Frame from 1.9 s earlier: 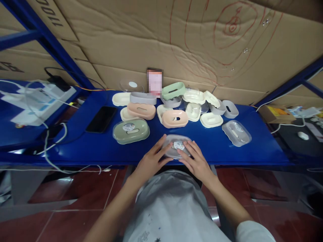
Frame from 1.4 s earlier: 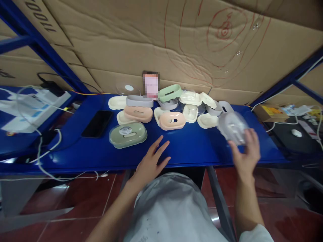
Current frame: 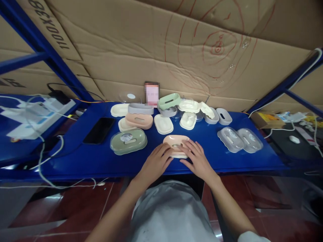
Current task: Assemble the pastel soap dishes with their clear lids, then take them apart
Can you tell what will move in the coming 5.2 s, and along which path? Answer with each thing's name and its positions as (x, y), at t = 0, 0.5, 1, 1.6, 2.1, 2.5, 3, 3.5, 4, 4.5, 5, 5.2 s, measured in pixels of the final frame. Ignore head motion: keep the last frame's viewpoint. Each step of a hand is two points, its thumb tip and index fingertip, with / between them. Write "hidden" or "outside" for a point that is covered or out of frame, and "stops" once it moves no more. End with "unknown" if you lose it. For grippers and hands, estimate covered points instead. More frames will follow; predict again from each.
pink slotted soap dish shell: (177, 144) (170, 151) (171, 150) (171, 150) (171, 150) (173, 151) (269, 165) (246, 149) (244, 146) stops
clear lid with sticker: hidden hidden hidden (196, 107) (171, 147) (173, 148) (272, 162) (247, 146) stops
green slotted soap dish shell: (169, 101) (169, 101) (169, 101) (169, 101) (169, 101) (169, 101) (169, 101) (169, 101) (161, 126) (174, 147) (169, 155) (170, 155)
cream soap dish base: (164, 124) (164, 124) (164, 124) (164, 124) (164, 124) (164, 124) (164, 124) (165, 137) (173, 150) (169, 156) hidden hidden
left hand: (172, 157)/(176, 153) (164, 162)/(167, 160) (164, 161)/(168, 158) (164, 161)/(167, 158) (164, 161)/(163, 145) (164, 163)/(165, 148) (164, 153)/(166, 139) (168, 154)/(172, 147) (168, 159)/(172, 156) (168, 162)/(166, 142) (169, 164)/(171, 153) (168, 164)/(171, 153)
right hand: (184, 158)/(181, 148) (187, 125)/(184, 121) (190, 120)/(194, 117) (190, 112)/(192, 103) (176, 161)/(174, 148) (179, 161)/(176, 149) (264, 169)/(285, 164) (247, 156)/(257, 149) (178, 138)/(174, 129) (187, 161)/(183, 151) (181, 147)/(174, 142) (172, 122)/(168, 120)

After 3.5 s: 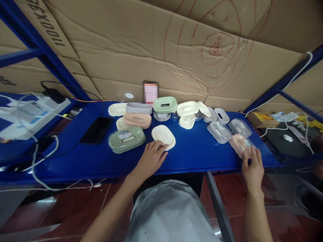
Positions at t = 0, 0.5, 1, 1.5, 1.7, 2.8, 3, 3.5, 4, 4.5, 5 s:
green slotted soap dish shell: (165, 105) (161, 124) (174, 145) (168, 153) (169, 154) (173, 159) (171, 160) (172, 159) (175, 154) (190, 135) (190, 135)
cream soap dish base: (164, 136) (171, 149) (168, 155) hidden hidden hidden hidden hidden hidden hidden hidden
clear lid with sticker: hidden (161, 113) (161, 113) (161, 113) (162, 112) (174, 153) (172, 155) (172, 155) (175, 151) (190, 132) (190, 132)
left hand: (167, 153)/(171, 146) (167, 158)/(171, 155) (167, 161)/(165, 141) (168, 163)/(170, 152) (167, 162)/(170, 152) (169, 167)/(165, 142) (169, 168)/(166, 143) (168, 167)/(168, 145) (168, 164)/(167, 143) (167, 159)/(167, 143) (164, 155)/(164, 141)
right hand: (244, 154)/(253, 146) (177, 137)/(173, 128) (186, 159)/(182, 150) (180, 146)/(173, 140) (170, 121)/(166, 119) (186, 162)/(179, 151) (177, 169)/(170, 159) (178, 168)/(174, 155) (181, 163)/(177, 151) (155, 111)/(155, 111) (178, 129)/(174, 124)

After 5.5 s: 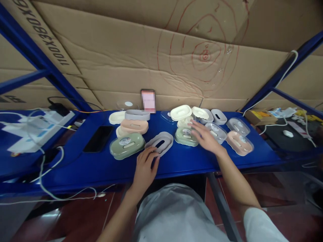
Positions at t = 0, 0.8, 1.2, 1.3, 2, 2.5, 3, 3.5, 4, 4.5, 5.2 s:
gray slotted soap dish shell: (159, 143) (158, 147) (172, 158) (176, 156) (175, 154) (175, 153) (172, 156) (170, 157) (177, 157) (266, 139) (255, 141)
cream soap dish base: (200, 113) (184, 157) hidden hidden hidden hidden hidden hidden hidden hidden hidden
clear lid with sticker: hidden (193, 115) (193, 115) (193, 115) (193, 115) (194, 114) (179, 145) (170, 153) (177, 154) (267, 137) (256, 139)
cream soap dish base: (181, 112) (181, 112) (181, 112) (181, 112) (181, 112) (181, 112) (181, 112) (181, 112) (181, 112) (181, 112) (162, 146)
left hand: (158, 157)/(160, 156) (146, 152)/(145, 150) (156, 149)/(159, 146) (160, 150)/(162, 144) (169, 166)/(172, 157) (169, 166)/(172, 157) (166, 167)/(165, 159) (167, 167)/(164, 146) (168, 167)/(166, 148) (165, 161)/(168, 150) (159, 158)/(160, 156)
right hand: (193, 131)/(188, 124) (184, 171)/(176, 167) (183, 165)/(178, 157) (186, 162)/(180, 154) (193, 143)/(186, 136) (181, 122)/(189, 109) (185, 155)/(182, 138) (174, 169)/(165, 162) (183, 170)/(179, 155) (256, 137)/(268, 132) (196, 118)/(195, 113)

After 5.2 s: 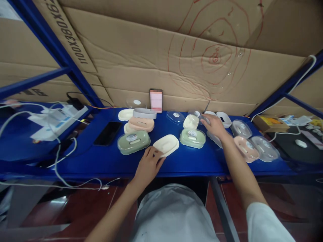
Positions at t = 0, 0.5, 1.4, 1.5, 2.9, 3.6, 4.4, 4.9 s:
gray slotted soap dish shell: (209, 116) (210, 119) (204, 113) (199, 117) (167, 151) (166, 155) (248, 120) (245, 121)
clear lid with sticker: (196, 115) (196, 115) (196, 115) (194, 115) (184, 112) (164, 151) (248, 118) (246, 119)
left hand: (163, 157)/(163, 155) (161, 162)/(161, 160) (162, 161)/(163, 160) (162, 161)/(162, 160) (162, 163)/(163, 154) (161, 164)/(158, 145) (161, 162)/(164, 154) (162, 161)/(165, 155)
right hand: (201, 120)/(200, 116) (172, 123)/(172, 112) (208, 118)/(206, 114) (205, 129)/(201, 122) (182, 124)/(185, 112) (171, 165)/(162, 156) (247, 124)/(257, 116) unknown

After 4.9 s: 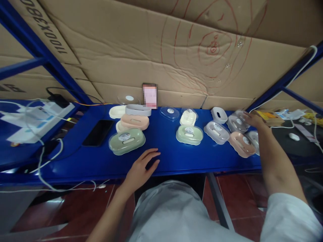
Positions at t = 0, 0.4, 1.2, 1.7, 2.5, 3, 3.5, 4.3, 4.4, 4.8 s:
gray slotted soap dish shell: (219, 114) (210, 112) (193, 109) (188, 130) (177, 143) (164, 151) (164, 152) (162, 152) (162, 151) (162, 149)
cream soap dish base: (188, 118) (188, 118) (188, 118) (185, 117) (167, 154) hidden hidden hidden hidden hidden
clear lid with sticker: (190, 113) (190, 113) (190, 113) (190, 113) (190, 113) (190, 113) (186, 112) (162, 150) (163, 148) (163, 146)
left hand: (158, 160)/(161, 154) (158, 160)/(161, 154) (162, 146)/(170, 139) (181, 128)/(183, 123) (170, 161)/(169, 149) (161, 162)/(161, 150) (159, 163)/(155, 143) (158, 162)/(154, 143) stops

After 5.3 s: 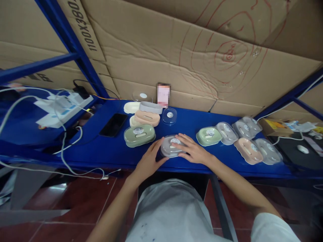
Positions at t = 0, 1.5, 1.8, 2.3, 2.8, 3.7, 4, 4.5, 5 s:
gray slotted soap dish shell: (174, 147) (191, 115) stops
clear lid with sticker: (175, 143) (191, 113) stops
pink slotted soap dish shell: (147, 118) (149, 118) (140, 117) (142, 116) (174, 125) (178, 154) (173, 154) (170, 154) (168, 155)
cream soap dish base: (134, 122) (134, 122) (134, 122) (130, 122) (139, 116) hidden hidden hidden hidden
clear lid with sticker: (170, 116) (175, 119) (176, 120) (176, 120) (176, 120) (176, 120) (176, 120) (175, 121) (170, 152)
left hand: (167, 156)/(164, 138) (143, 121)/(150, 117) (129, 119)/(134, 114) (127, 128)/(129, 124) (130, 117)/(129, 116) (165, 166)/(171, 155) (166, 165)/(167, 158) (163, 165)/(163, 157) (164, 166)/(158, 142)
right hand: (179, 154)/(171, 144) (170, 131)/(171, 123) (168, 134)/(161, 127) (149, 122)/(144, 119) (183, 131)/(181, 132) (185, 167)/(178, 158) (181, 167)/(173, 159) (170, 131)/(172, 122) (176, 168)/(166, 157)

